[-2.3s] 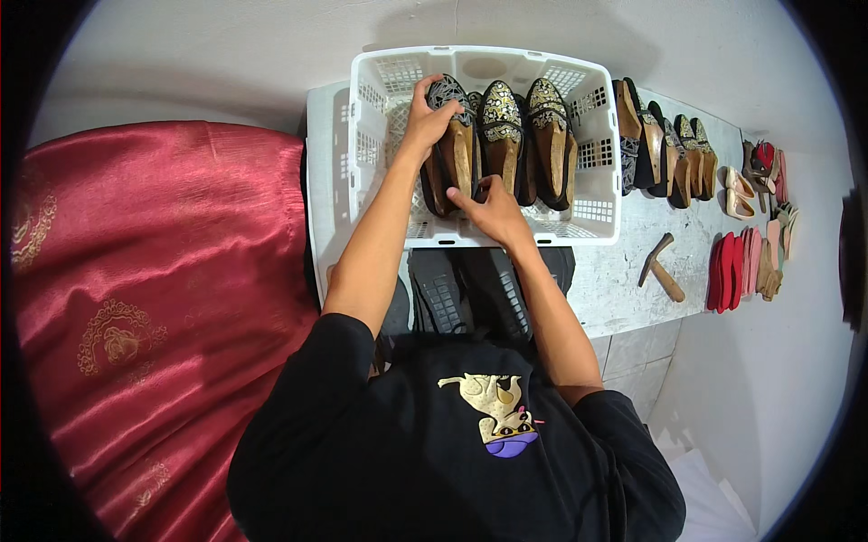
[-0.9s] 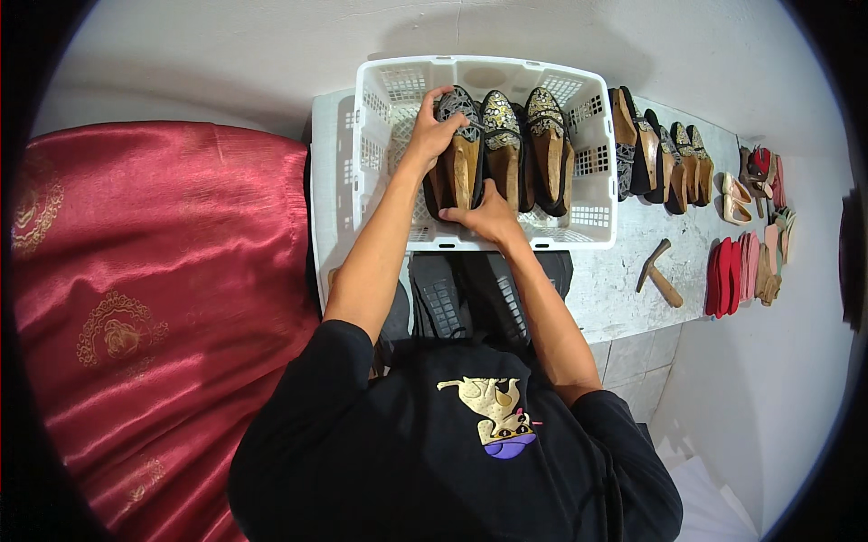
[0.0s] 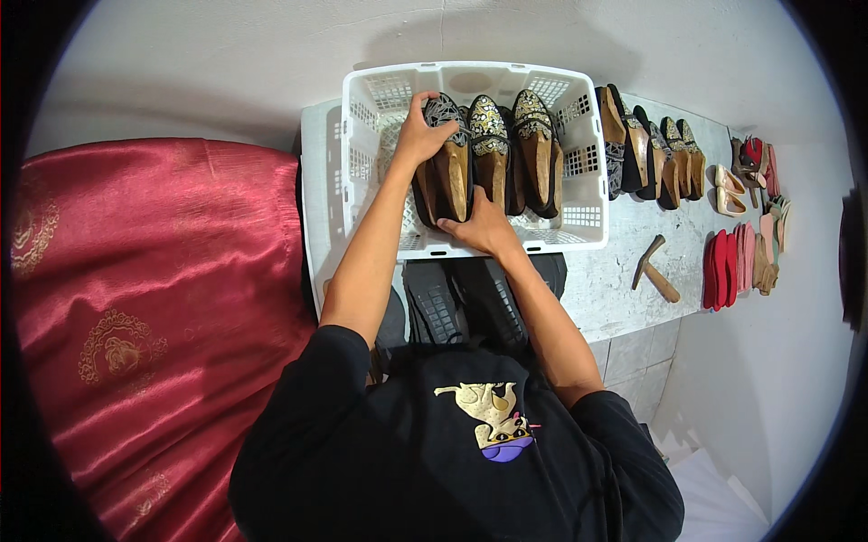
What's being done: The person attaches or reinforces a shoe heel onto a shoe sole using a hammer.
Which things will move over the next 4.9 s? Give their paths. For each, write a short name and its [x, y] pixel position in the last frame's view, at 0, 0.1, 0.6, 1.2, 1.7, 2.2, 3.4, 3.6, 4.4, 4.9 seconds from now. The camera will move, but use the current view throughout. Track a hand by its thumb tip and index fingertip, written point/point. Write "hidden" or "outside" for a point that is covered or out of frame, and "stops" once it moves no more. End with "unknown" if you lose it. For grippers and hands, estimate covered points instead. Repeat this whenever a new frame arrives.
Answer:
left hand: [454, 125]/[435, 97] [458, 125]/[438, 95] [451, 120]/[425, 100] [412, 143]/[399, 136] [483, 292]/[462, 255] [577, 389]/[577, 355] [694, 297]/[697, 278] [697, 276]/[697, 258] [700, 202]/[692, 188] [689, 198]/[676, 184]
right hand: [448, 223]/[477, 195] [448, 222]/[478, 195] [447, 225]/[481, 190] [476, 240]/[492, 200] [538, 296]/[563, 260] [640, 380]/[659, 366] [701, 299]/[704, 284] [706, 280]/[709, 267] [685, 196]/[692, 178] [685, 191]/[693, 171]

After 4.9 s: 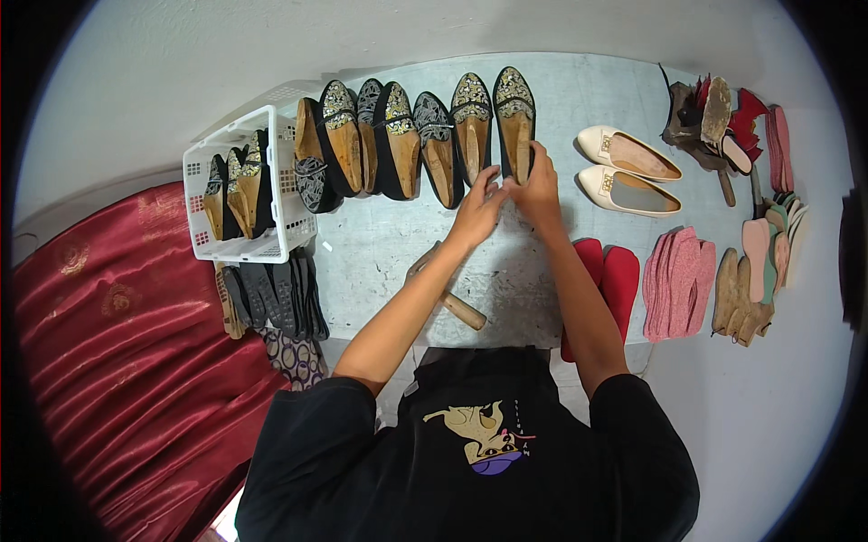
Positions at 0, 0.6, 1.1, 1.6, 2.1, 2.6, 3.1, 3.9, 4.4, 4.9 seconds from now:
black loafer with gold patterned toe: [514, 125] [497, 216] [373, 310] [321, 344] [297, 341] [261, 380] [255, 358] [255, 333] [259, 324] [285, 317]
black rubber sole with red logo: [287, 295] [287, 295] [287, 295] [287, 295] [287, 295] [287, 295] [284, 297] [263, 298] [257, 313] [297, 290]
left hand: [504, 187]/[496, 167] [460, 198]/[505, 192] [337, 286]/[370, 256] [286, 316]/[318, 297] [257, 326]/[291, 299] [245, 377]/[249, 348] [244, 358]/[252, 340] [241, 328]/[259, 313] [231, 315]/[252, 299] [258, 301]/[290, 290]
right hand: [512, 176]/[533, 143] [505, 288]/[515, 241] [381, 339]/[410, 281] [311, 364]/[325, 319] [291, 367]/[290, 318] [271, 387]/[244, 355] [271, 324]/[267, 308] [263, 325]/[244, 298] [277, 356]/[247, 327] [317, 360]/[294, 331]

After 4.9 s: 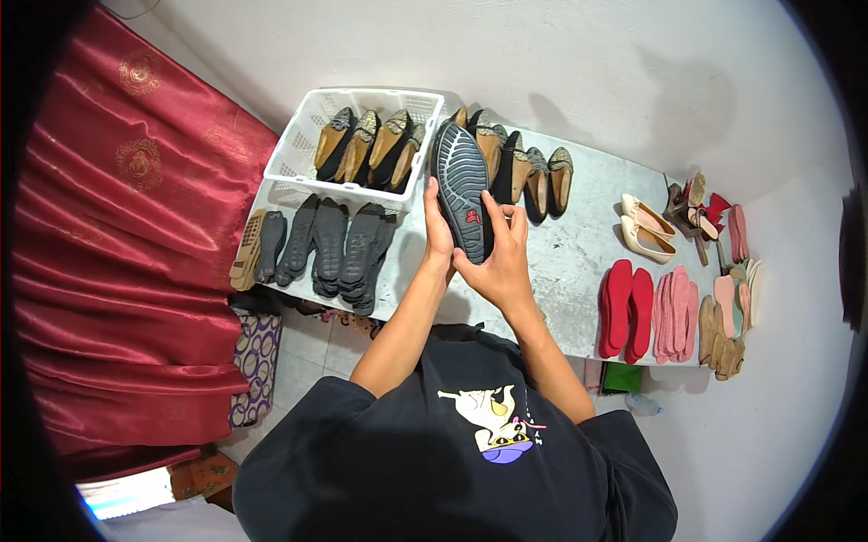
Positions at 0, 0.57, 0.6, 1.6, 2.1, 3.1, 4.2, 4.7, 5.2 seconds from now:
black loafer with gold patterned toe: [461, 198] [502, 198] [502, 198] [480, 193] [484, 191] [469, 244] [467, 225] [474, 226] [486, 242]
black rubber sole with red logo: [464, 194] [499, 194] [499, 194] [480, 191] [484, 188] [468, 242] [466, 224] [472, 223] [485, 240]
hammer with wooden handle: hidden hidden hidden hidden hidden [506, 281] [501, 233] [507, 238] [536, 232]
left hand: [431, 181]/[474, 183] [480, 183]/[513, 190] [484, 185]/[513, 193] [478, 183]/[493, 186] [482, 185]/[494, 190] [464, 246]/[478, 232] [470, 226]/[479, 208] [476, 230]/[486, 209] [490, 241]/[497, 227]
right hand: [463, 252]/[489, 196] [501, 254]/[531, 195] [500, 254]/[530, 195] [476, 231]/[502, 193] [467, 260]/[506, 191] [504, 297]/[511, 278] [486, 242]/[494, 228] [495, 243]/[501, 236] [524, 227]/[526, 238]

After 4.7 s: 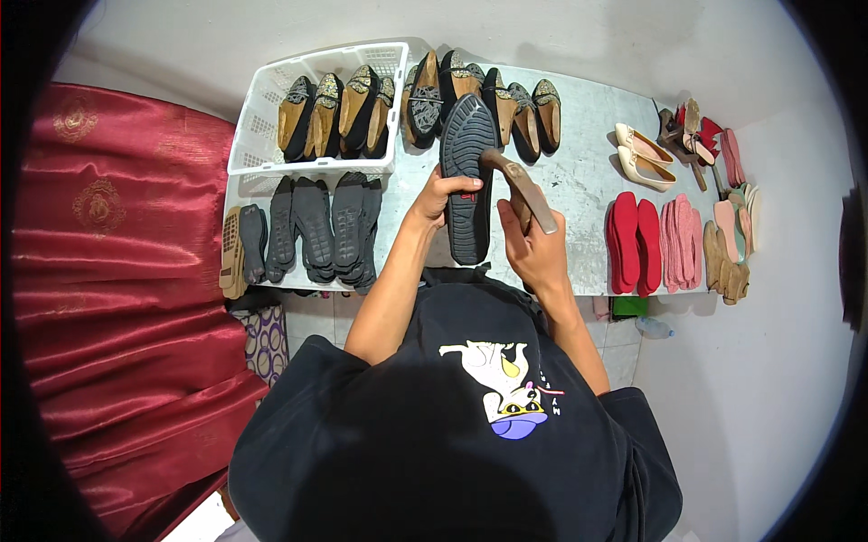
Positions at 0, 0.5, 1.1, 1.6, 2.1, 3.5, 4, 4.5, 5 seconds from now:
black loafer with gold patterned toe: [471, 182] [488, 198] [486, 193] [491, 194] [492, 194] [484, 197] [485, 203] [491, 192] [487, 192]
black rubber sole with red logo: [467, 178] [483, 194] [482, 189] [488, 191] [486, 190] [486, 194] [487, 200] [486, 188] [483, 189]
hammer with wooden handle: [522, 202] [553, 189] [573, 198] [562, 206] [549, 178] [524, 222] [535, 200] [544, 160] [549, 160]
left hand: [475, 187]/[481, 161] [492, 197]/[496, 179] [479, 188]/[495, 191] [501, 198]/[503, 176] [497, 196]/[505, 172] [490, 198]/[501, 186] [491, 203]/[506, 186] [497, 192]/[505, 170] [493, 192]/[499, 173]
right hand: [504, 203]/[509, 194] [533, 181]/[536, 192] [576, 175]/[563, 197] [544, 200]/[547, 209] [531, 173]/[537, 152] [504, 224]/[507, 214] [509, 204]/[513, 193] [526, 158]/[528, 167] [530, 157]/[532, 168]

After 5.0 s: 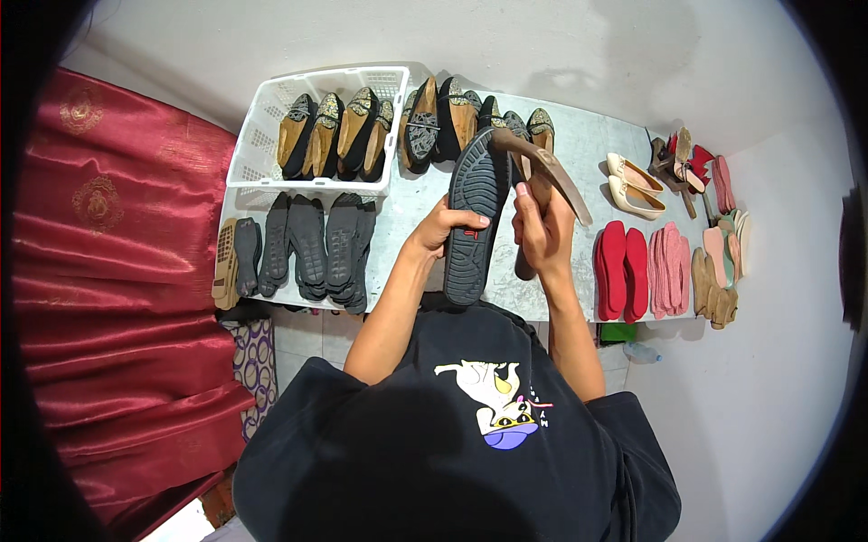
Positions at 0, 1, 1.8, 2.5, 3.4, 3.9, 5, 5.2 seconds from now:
black loafer with gold patterned toe: [477, 220] [466, 207] [481, 215] [479, 213] [468, 202] [465, 203] [478, 209] [478, 211]
black rubber sole with red logo: [473, 217] [464, 203] [477, 212] [476, 210] [465, 199] [463, 200] [478, 206] [478, 209]
hammer with wooden handle: [538, 191] [524, 243] [550, 202] [525, 192] [525, 230] [540, 235] [517, 229] [517, 233]
left hand: [483, 220]/[490, 202] [472, 207]/[478, 187] [487, 217]/[494, 197] [481, 215]/[495, 190] [472, 204]/[481, 181] [471, 202]/[479, 179] [484, 215]/[491, 196] [484, 215]/[491, 200]
right hand: [520, 188]/[522, 199] [505, 241]/[506, 228] [533, 199]/[536, 211] [513, 189]/[511, 191] [507, 236]/[508, 222] [515, 235]/[517, 218] [503, 239]/[506, 227] [501, 240]/[503, 225]

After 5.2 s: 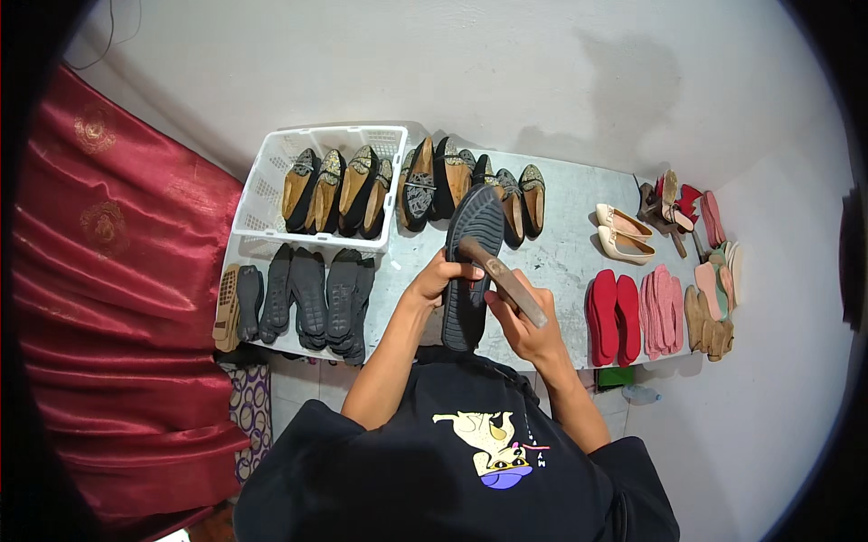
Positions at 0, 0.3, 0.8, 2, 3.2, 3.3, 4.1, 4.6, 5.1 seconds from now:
hammer with wooden handle: [506, 291] [510, 278] [526, 248] [541, 253] [527, 301] [528, 303] [520, 310] [513, 312] [510, 317]
left hand: [477, 274]/[483, 260] [476, 278]/[486, 257] [480, 282]/[493, 260] [481, 277]/[490, 259] [479, 270]/[487, 253] [478, 269]/[486, 252] [477, 276]/[482, 257] [483, 280]/[488, 263] [483, 289]/[487, 277]
right hand: [491, 298]/[493, 284] [494, 284]/[497, 274] [510, 258]/[512, 243] [504, 246]/[524, 244] [505, 301]/[514, 319] [509, 301]/[517, 320] [495, 314]/[504, 310] [491, 313]/[500, 313] [489, 319]/[498, 315]

